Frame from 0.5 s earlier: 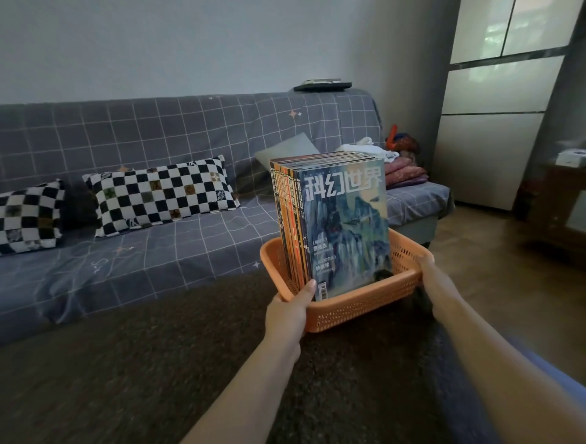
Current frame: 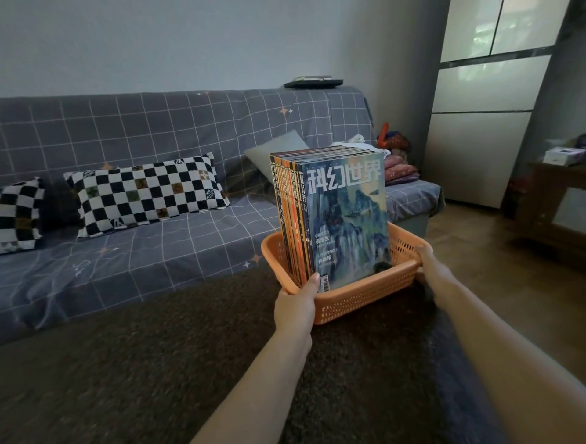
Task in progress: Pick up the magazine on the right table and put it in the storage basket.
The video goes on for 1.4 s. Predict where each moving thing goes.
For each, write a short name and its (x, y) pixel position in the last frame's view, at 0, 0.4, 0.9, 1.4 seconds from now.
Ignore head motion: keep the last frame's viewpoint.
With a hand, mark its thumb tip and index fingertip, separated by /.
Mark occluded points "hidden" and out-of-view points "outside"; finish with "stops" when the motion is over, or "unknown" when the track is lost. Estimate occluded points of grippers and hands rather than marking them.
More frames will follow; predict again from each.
right hand: (420, 244)/(408, 264) (396, 256)/(400, 270) (376, 267)/(383, 277) (377, 265)/(383, 279)

